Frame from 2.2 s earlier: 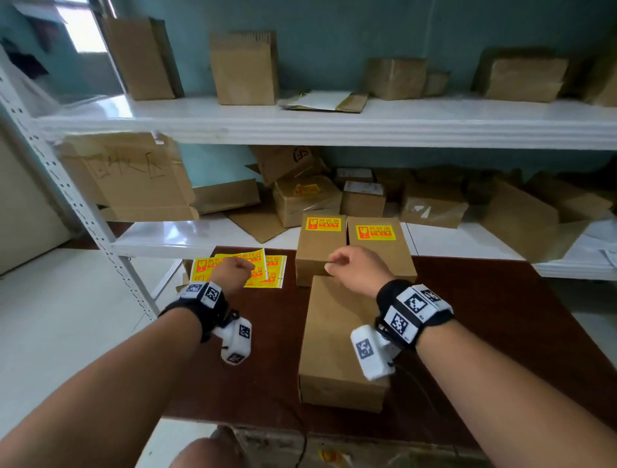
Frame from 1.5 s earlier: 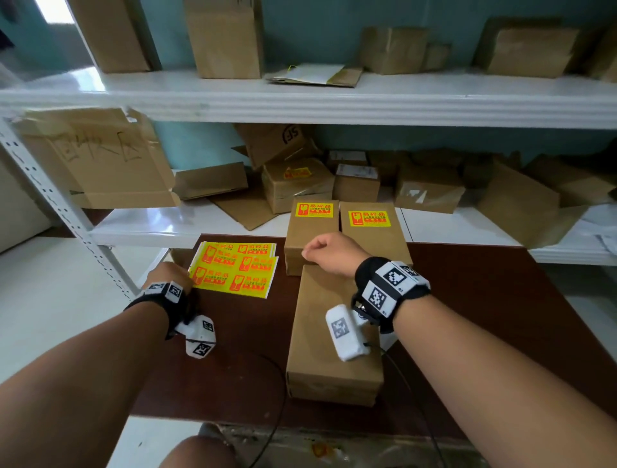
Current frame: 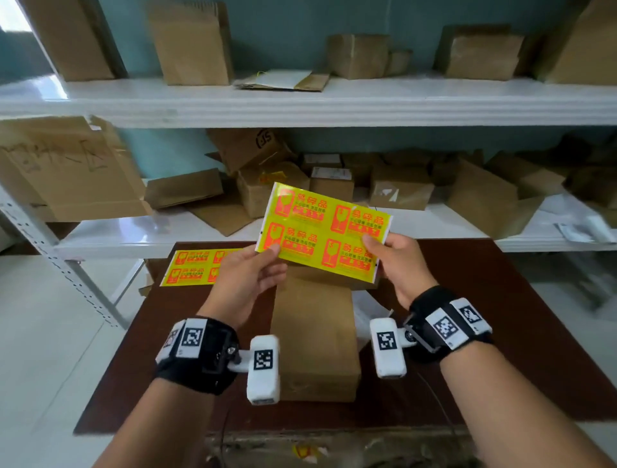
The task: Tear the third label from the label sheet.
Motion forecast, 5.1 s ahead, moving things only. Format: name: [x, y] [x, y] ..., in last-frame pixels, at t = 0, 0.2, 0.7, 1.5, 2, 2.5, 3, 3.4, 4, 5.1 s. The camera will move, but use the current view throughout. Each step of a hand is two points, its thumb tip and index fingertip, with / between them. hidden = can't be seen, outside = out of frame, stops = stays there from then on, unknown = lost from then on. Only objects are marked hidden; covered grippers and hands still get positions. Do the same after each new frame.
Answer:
yellow label sheet: [324, 233] [337, 245] [342, 255] [333, 256] [333, 252] [329, 268] [329, 271] [327, 276] [329, 280] [328, 288]
yellow fragile label: [301, 205] [317, 221] [317, 233] [307, 237] [319, 232] [317, 241] [316, 246] [316, 250] [315, 256] [314, 262]
left hand: [277, 247]/[283, 246] [285, 254]/[292, 263] [286, 269]/[288, 271] [280, 251]/[287, 256] [299, 245]/[305, 251] [315, 257]/[315, 260] [309, 257]/[315, 258] [309, 262]/[313, 265] [310, 256]/[315, 265] [310, 262]/[312, 269]
right hand: [365, 236]/[358, 237] [377, 249]/[371, 248] [380, 254]/[373, 253] [370, 247]/[364, 246] [342, 233]/[339, 233] [318, 251]/[319, 251] [315, 253]/[316, 252] [313, 254]/[314, 261] [314, 258]/[314, 267] [308, 264]/[313, 271]

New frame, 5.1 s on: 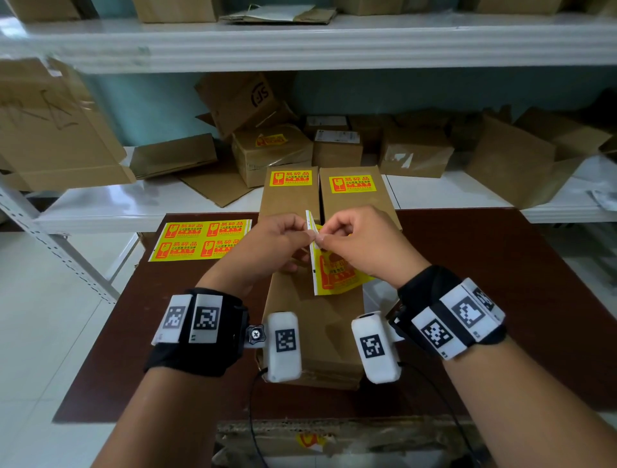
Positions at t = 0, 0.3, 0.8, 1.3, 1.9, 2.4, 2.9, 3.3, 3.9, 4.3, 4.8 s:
left hand: [314, 231]/[316, 240] [310, 230]/[314, 238] [309, 231]/[310, 239] [308, 231]/[309, 242] [308, 229]/[309, 240] [307, 227]/[310, 235] [311, 228]/[312, 237] [304, 224]/[306, 233] [298, 220]/[299, 227] [293, 215]/[298, 223] [299, 231]/[301, 224]
right hand: [312, 233]/[318, 241] [316, 236]/[319, 242] [310, 236]/[314, 235] [320, 229]/[320, 240] [317, 230]/[317, 239] [318, 232]/[315, 238] [316, 226]/[318, 236] [320, 227]/[325, 237] [324, 226]/[326, 235] stops

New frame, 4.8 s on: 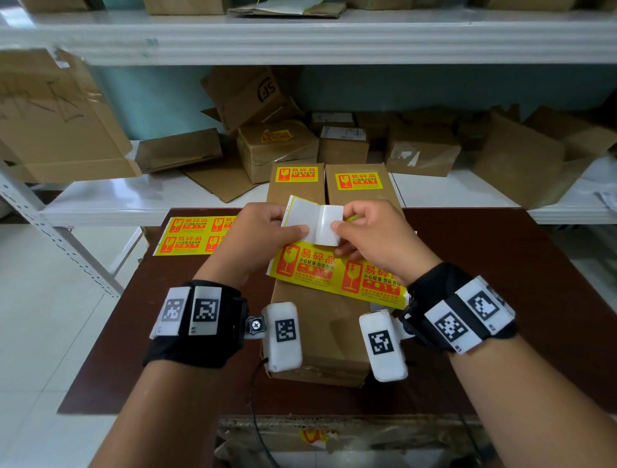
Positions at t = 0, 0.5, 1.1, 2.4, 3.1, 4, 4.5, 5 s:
yellow label sheet: [337, 258] [333, 254] [329, 248] [322, 236] [312, 228] [305, 230] [304, 229] [306, 223]
yellow fragile label: [330, 225] [330, 225] [334, 222] [340, 216] [343, 213] [345, 213] [346, 212] [352, 212]
left hand: [306, 227]/[308, 220] [301, 224]/[304, 218] [294, 219]/[297, 211] [285, 212]/[288, 204] [271, 206]/[274, 198] [266, 207]/[269, 199] [263, 207]/[265, 201] [262, 209]/[265, 205]
right hand: [333, 222]/[333, 230] [336, 222]/[334, 229] [342, 219]/[345, 228] [357, 215]/[360, 227] [367, 213]/[369, 224] [374, 212]/[368, 220] [376, 211]/[370, 219] [378, 209]/[373, 214]

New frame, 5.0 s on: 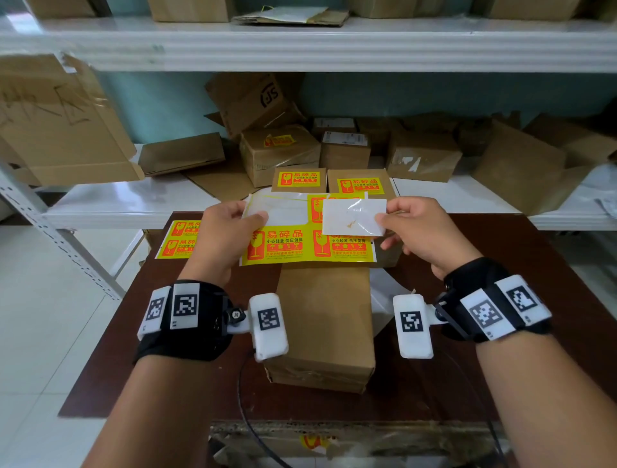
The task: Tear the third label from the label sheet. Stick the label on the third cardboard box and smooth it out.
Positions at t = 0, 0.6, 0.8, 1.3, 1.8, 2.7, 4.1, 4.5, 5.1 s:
yellow label sheet: [308, 228] [345, 267] [328, 276] [328, 274] [327, 278] [327, 282] [410, 302] [409, 302] [394, 308]
yellow fragile label: [354, 217] [339, 226] [331, 223] [313, 236] [307, 246] [304, 232] [308, 228] [319, 236] [324, 229]
left hand: [265, 214]/[268, 210] [328, 214]/[331, 207] [339, 224]/[328, 203] [308, 211]/[307, 212] [307, 239]/[301, 215] [277, 213]/[291, 208] [303, 221]/[309, 211] [316, 226]/[319, 216] [330, 234]/[327, 211]
right hand: [380, 214]/[375, 220] [339, 223]/[338, 234] [333, 205]/[323, 232] [337, 231]/[317, 226] [337, 233]/[323, 225] [330, 253]/[331, 257] [408, 285]/[415, 293] [419, 276]/[420, 275] [328, 221]/[332, 229]

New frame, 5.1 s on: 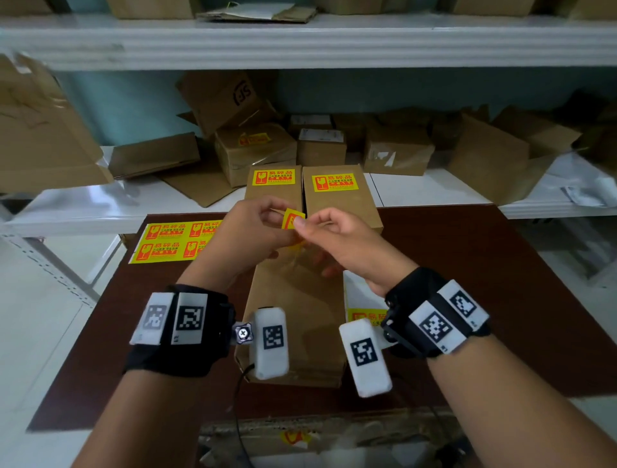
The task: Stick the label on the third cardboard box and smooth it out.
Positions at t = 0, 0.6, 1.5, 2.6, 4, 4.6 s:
yellow fragile label: [294, 227] [296, 238] [297, 242] [297, 247] [301, 259] [300, 262]
left hand: [300, 231]/[297, 208] [277, 221]/[272, 207] [270, 224]/[267, 226] [278, 241]/[269, 230] [281, 259]/[268, 244] [280, 261]/[270, 247]
right hand: [295, 218]/[302, 226] [312, 234]/[320, 225] [313, 240]/[321, 238] [320, 252]/[324, 239] [325, 261]/[328, 241] [325, 265]/[329, 245]

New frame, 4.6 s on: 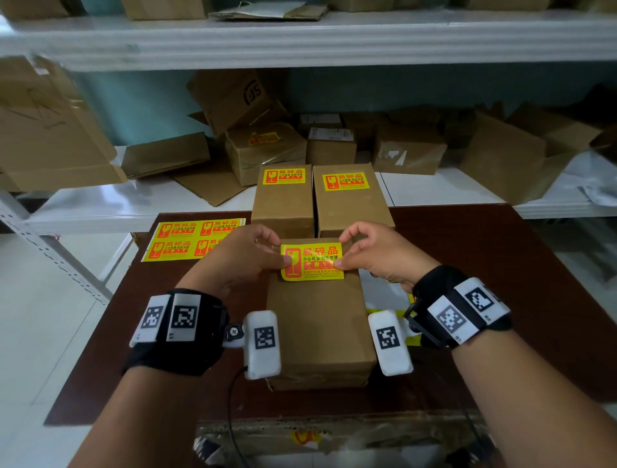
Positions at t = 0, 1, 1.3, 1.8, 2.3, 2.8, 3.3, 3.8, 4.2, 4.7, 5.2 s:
brown cardboard box: [318, 314] [318, 314] [318, 314] [318, 314] [313, 241] [307, 205] [314, 218] [329, 225] [323, 226] [327, 224] [328, 227]
yellow fragile label: [311, 262] [312, 266] [311, 265] [310, 265] [306, 197] [299, 183] [308, 193] [326, 201] [316, 201] [322, 200] [328, 203]
left hand: [291, 260]/[281, 246] [290, 271]/[277, 253] [289, 269]/[274, 273] [281, 266]/[273, 286] [256, 197]/[265, 218] [305, 192]/[276, 182] [286, 199]/[285, 198] [292, 210]/[298, 203] [284, 209]/[293, 204] [291, 209]/[294, 194] [297, 212]/[289, 194]
right hand: [336, 265]/[341, 244] [330, 270]/[333, 245] [333, 270]/[338, 237] [336, 266]/[352, 249] [347, 203]/[340, 187] [330, 189]/[356, 144] [324, 204]/[356, 160] [312, 211]/[360, 173] [332, 202]/[349, 180] [340, 192]/[347, 183] [333, 198]/[352, 187]

